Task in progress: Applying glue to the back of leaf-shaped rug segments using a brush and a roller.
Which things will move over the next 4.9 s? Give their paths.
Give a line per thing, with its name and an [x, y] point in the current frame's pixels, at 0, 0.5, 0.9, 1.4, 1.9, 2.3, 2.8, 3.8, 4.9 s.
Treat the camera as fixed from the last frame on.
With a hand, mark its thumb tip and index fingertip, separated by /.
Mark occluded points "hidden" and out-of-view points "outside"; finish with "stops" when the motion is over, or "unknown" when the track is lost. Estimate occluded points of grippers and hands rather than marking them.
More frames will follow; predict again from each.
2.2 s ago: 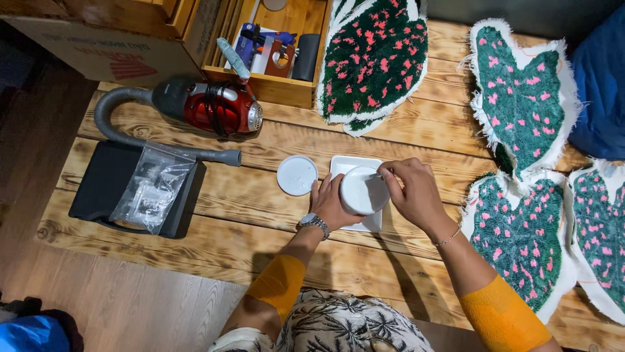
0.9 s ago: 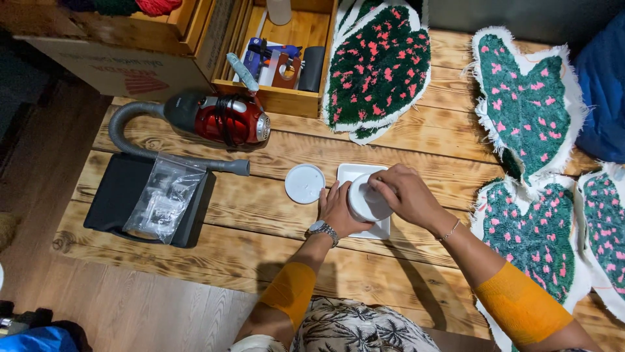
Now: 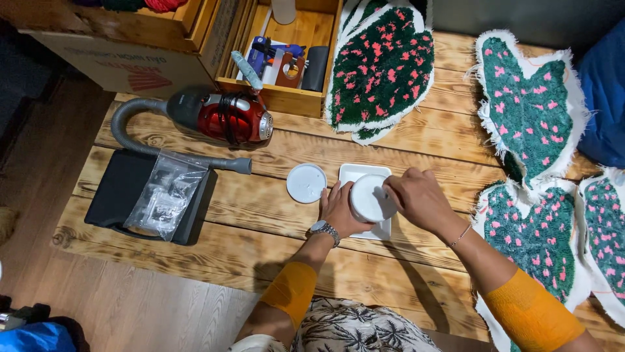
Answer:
thin dark-handled stirring stick: [375, 186] [375, 185] [381, 182] [373, 197] [376, 200] [378, 201] [383, 181] [389, 190] [376, 191]
right hand: [385, 191]/[388, 190] [380, 182]/[378, 181] [383, 180]/[384, 178] [374, 195]/[374, 193] [386, 183]/[388, 180] [378, 198]/[382, 197] [390, 178]/[389, 176] [393, 187]/[393, 183] [383, 186]/[380, 185]

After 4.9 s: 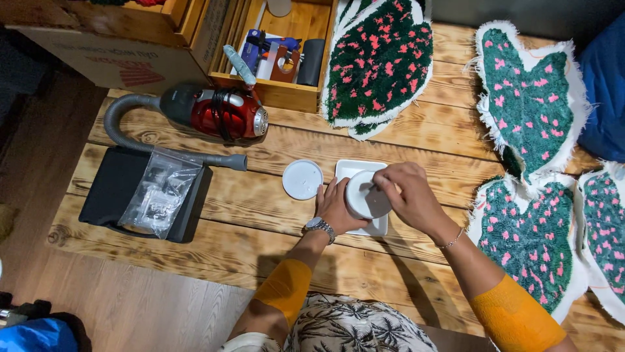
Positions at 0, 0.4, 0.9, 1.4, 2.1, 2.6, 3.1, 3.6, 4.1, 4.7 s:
thin dark-handled stirring stick: [373, 188] [378, 180] hidden hidden [375, 197] [378, 188] [393, 190] [392, 187] [407, 180] [399, 184]
right hand: [380, 183]/[377, 182] [385, 177]/[383, 175] [384, 168]/[385, 166] [374, 170]/[373, 167] [380, 194]/[381, 192] [382, 184]/[380, 181] [405, 192]/[401, 186] [399, 188]/[393, 184] [439, 170]/[434, 168] [420, 175]/[412, 177]

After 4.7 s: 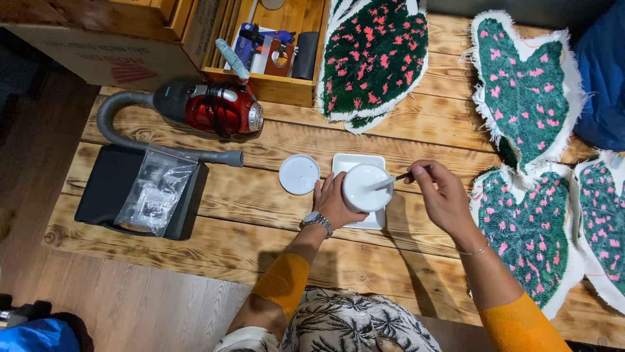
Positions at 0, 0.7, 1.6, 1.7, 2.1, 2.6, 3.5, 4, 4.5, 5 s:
thin dark-handled stirring stick: [396, 179] [399, 175] [409, 171] [411, 171] [413, 169] [413, 174] [418, 172] [418, 172] [413, 171] [405, 169]
right hand: [417, 170]/[410, 172] [420, 165]/[416, 166] [440, 155]/[431, 162] [441, 154]/[432, 161] [448, 153]/[439, 160] [445, 153]/[436, 159] [457, 148]/[446, 156] [454, 146]/[446, 159] [444, 145]/[442, 160] [422, 151]/[429, 156]

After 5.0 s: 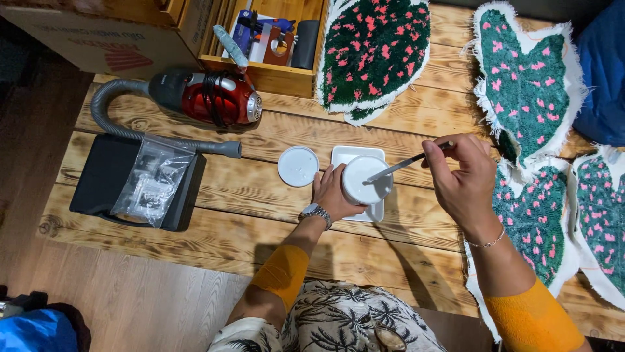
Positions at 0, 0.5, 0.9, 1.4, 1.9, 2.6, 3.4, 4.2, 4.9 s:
thin dark-handled stirring stick: [407, 162] [413, 154] [415, 153] [429, 149] [399, 160] [369, 178] hidden [377, 169] [381, 174]
right hand: [425, 144]/[432, 149] [427, 135]/[436, 141] [431, 134]/[440, 142] [473, 115]/[470, 132] [415, 147]/[417, 146] [370, 176]/[369, 174] [381, 175]/[382, 170] [386, 167]/[384, 165] [383, 173]/[385, 168]

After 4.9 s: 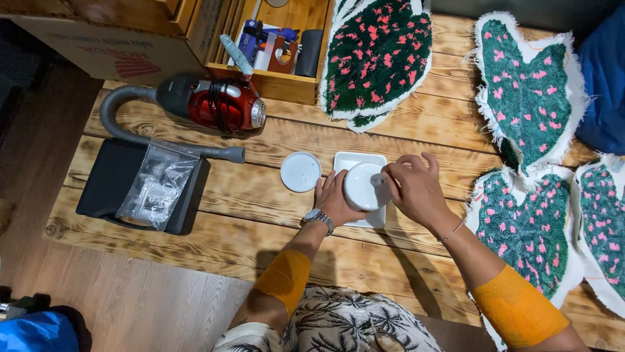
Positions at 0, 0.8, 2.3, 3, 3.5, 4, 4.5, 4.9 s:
right hand: [384, 179]/[386, 174] [387, 175]/[384, 173] [384, 179]/[381, 180] [388, 171]/[386, 170] [377, 184]/[377, 184] [382, 182]/[384, 179] [385, 174]/[382, 172] [384, 181]/[385, 176]

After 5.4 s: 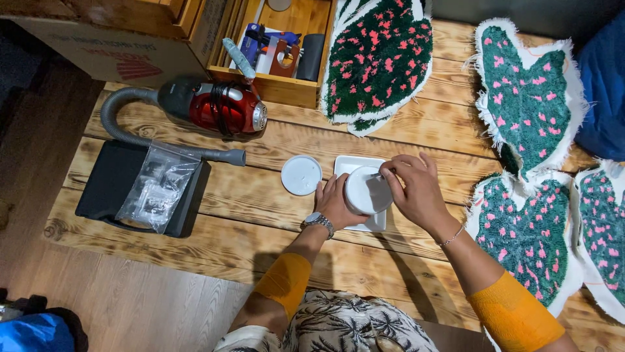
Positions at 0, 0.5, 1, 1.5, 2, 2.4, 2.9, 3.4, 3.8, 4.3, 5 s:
thin dark-handled stirring stick: [377, 176] [373, 186] [378, 187] [377, 176] [374, 192] [373, 178] [371, 197] [380, 182] [375, 196] [380, 178] [375, 194]
right hand: [385, 173]/[384, 172] [379, 181]/[377, 183] [381, 186]/[382, 183] [387, 174]/[383, 172] [380, 189]/[378, 187] [380, 174]/[378, 173] [376, 193]/[375, 190] [383, 181]/[384, 176] [379, 192]/[379, 190] [386, 177]/[385, 174] [378, 190]/[378, 186]

